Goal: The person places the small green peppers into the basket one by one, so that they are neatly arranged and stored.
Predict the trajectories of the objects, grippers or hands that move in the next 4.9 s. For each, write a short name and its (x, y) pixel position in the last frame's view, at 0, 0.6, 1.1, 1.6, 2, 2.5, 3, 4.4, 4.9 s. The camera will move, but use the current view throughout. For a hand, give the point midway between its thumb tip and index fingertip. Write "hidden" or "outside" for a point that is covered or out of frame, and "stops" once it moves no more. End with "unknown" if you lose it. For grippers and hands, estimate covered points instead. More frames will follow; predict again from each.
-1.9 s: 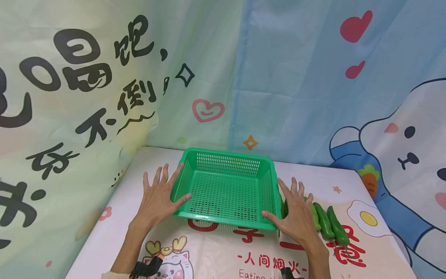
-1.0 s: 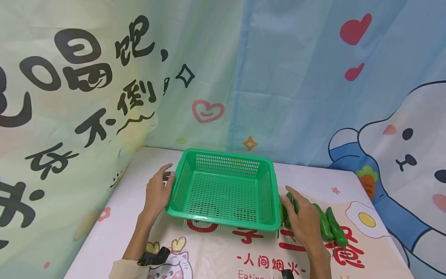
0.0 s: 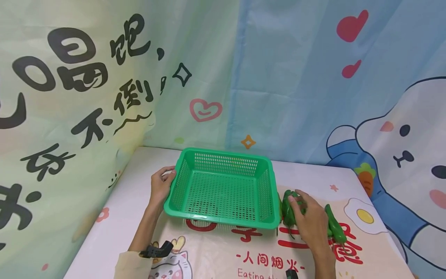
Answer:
right hand: (296, 192) (305, 195) (319, 198) (331, 203) (337, 205) (339, 210) (338, 214) stops

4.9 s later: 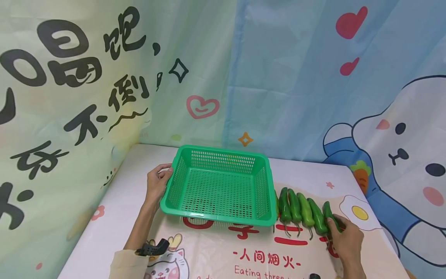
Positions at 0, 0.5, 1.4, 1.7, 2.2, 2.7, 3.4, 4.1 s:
small green pepper: (330, 218) (332, 218) (329, 216) (329, 216) (326, 215) (326, 214) (322, 209) (305, 198)
right hand: (334, 213) (338, 212) (338, 209) (338, 208) (335, 207) (336, 207) (332, 201) (316, 193)

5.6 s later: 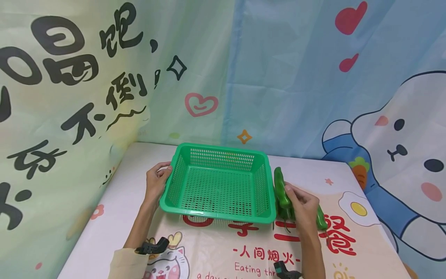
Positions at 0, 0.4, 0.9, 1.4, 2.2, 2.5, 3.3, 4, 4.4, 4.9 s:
small green pepper: (280, 188) (274, 186) (268, 184) (261, 182) (250, 181) (246, 180) (233, 178) (225, 178) (219, 178) (206, 178)
right hand: (290, 182) (284, 181) (279, 179) (271, 177) (262, 176) (257, 176) (242, 174) (234, 173) (228, 174) (216, 174)

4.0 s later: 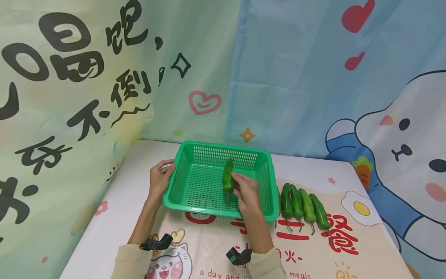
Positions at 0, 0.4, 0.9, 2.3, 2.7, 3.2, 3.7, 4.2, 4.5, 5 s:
small green pepper: (228, 176) (222, 176) (210, 176) (187, 180) stops
right hand: (237, 172) (231, 173) (219, 172) (196, 174) (197, 176) (199, 176) (208, 176) (210, 175) (211, 175) (222, 175)

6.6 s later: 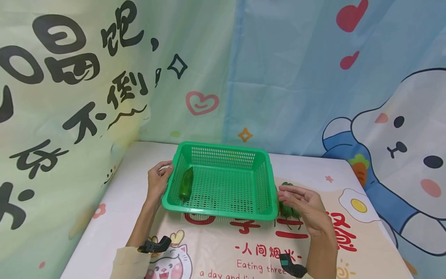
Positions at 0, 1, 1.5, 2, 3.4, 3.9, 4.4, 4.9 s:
small green pepper: (317, 209) (317, 209) (317, 209) (317, 209) (318, 209) (332, 206) (331, 201) (323, 200)
right hand: (284, 189) (332, 199) (335, 205) (328, 203) (324, 202) (338, 199) (337, 199) (331, 196)

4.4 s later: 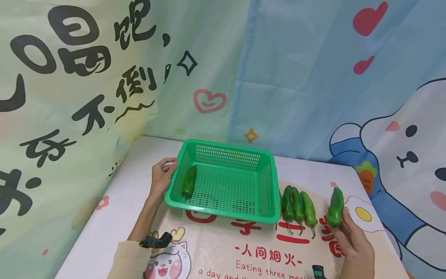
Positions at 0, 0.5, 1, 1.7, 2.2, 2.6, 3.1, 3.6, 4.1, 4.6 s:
small green pepper: (336, 208) (328, 206) (322, 203) (313, 200) (306, 198) (301, 196) (297, 194) (291, 190) (284, 185) (278, 181)
right hand: (342, 205) (336, 202) (329, 199) (321, 194) (314, 191) (308, 191) (305, 190) (299, 186) (293, 180) (286, 177)

